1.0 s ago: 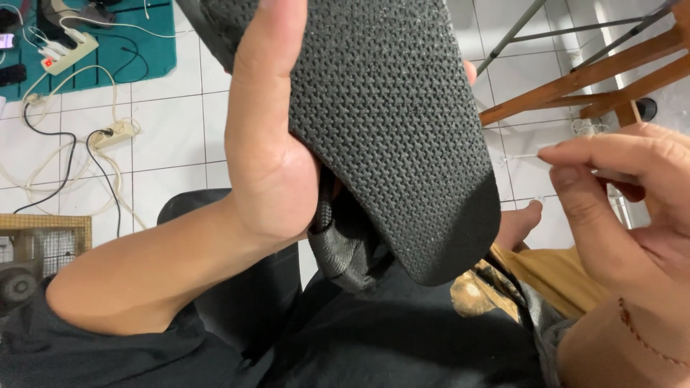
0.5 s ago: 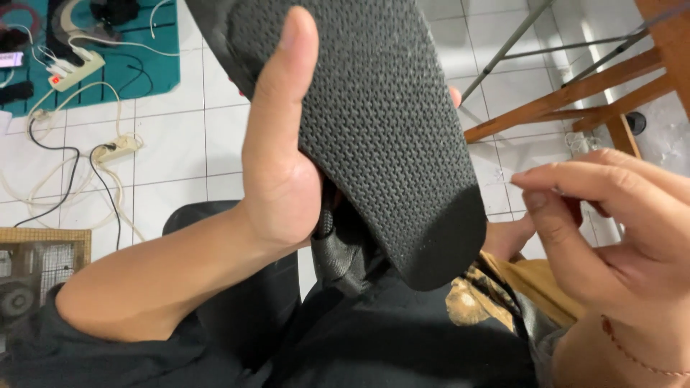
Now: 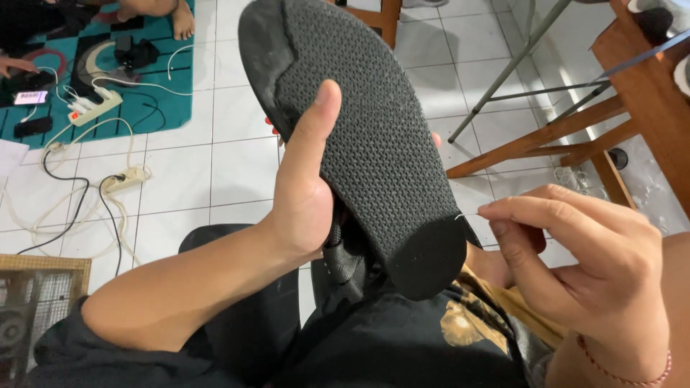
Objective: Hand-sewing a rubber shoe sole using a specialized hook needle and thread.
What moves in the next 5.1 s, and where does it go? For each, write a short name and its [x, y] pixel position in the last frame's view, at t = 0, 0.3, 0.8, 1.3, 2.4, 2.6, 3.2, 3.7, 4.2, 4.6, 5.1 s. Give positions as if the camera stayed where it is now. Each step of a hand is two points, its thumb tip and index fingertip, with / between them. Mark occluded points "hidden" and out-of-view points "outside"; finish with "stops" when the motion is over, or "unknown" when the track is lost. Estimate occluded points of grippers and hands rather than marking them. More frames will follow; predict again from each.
black rubber-soled sandal: [361, 145] [368, 152] [401, 194] [414, 234] hidden hidden [688, 347] [647, 327] [635, 316] [647, 320] outside
hook needle awl: [507, 221] [503, 219] [505, 210] [506, 196] [588, 278] outside outside outside outside outside outside
left hand: [331, 91]/[407, 109] [347, 97]/[415, 117] [414, 136]/[422, 157] [439, 190]/[460, 212] unknown
right hand: [495, 210]/[489, 216] [491, 214]/[487, 219] [504, 209]/[490, 213] [502, 193]/[490, 193] [591, 277]/[580, 270] outside outside outside outside outside outside

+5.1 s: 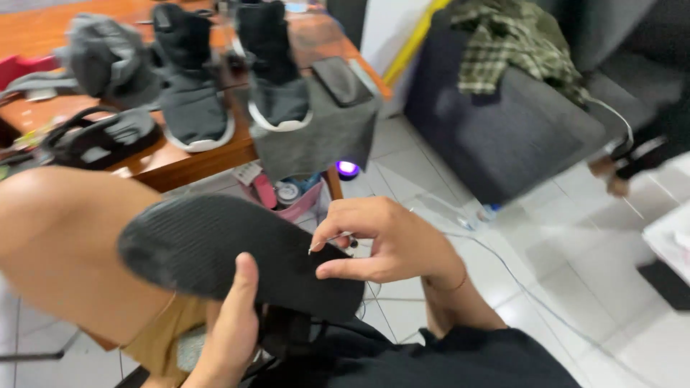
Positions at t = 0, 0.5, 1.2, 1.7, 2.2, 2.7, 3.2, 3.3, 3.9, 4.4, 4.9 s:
black rubber-soled sandal: [243, 248] [411, 244] [466, 271] [388, 238] [308, 249] [288, 258] [270, 259] [265, 265] outside outside outside
hook needle awl: [339, 239] [507, 232] [564, 251] [495, 236] [412, 236] [394, 243] [386, 245] [375, 249] [212, 320] outside outside
left hand: [241, 258]/[257, 246] [377, 208]/[427, 240] [469, 279]/[472, 268] [406, 266]/[404, 244] [299, 274]/[317, 261] [275, 268]/[294, 227] [250, 262]/[271, 219] [245, 266]/[263, 214] outside/[47, 349] outside outside
right hand: [318, 275]/[318, 252] [483, 266]/[474, 242] [539, 285]/[527, 253] [474, 272]/[458, 236] [395, 274]/[379, 239] [378, 284]/[361, 250] [369, 283]/[346, 245] [360, 285]/[338, 249] [201, 356]/[177, 342] outside outside

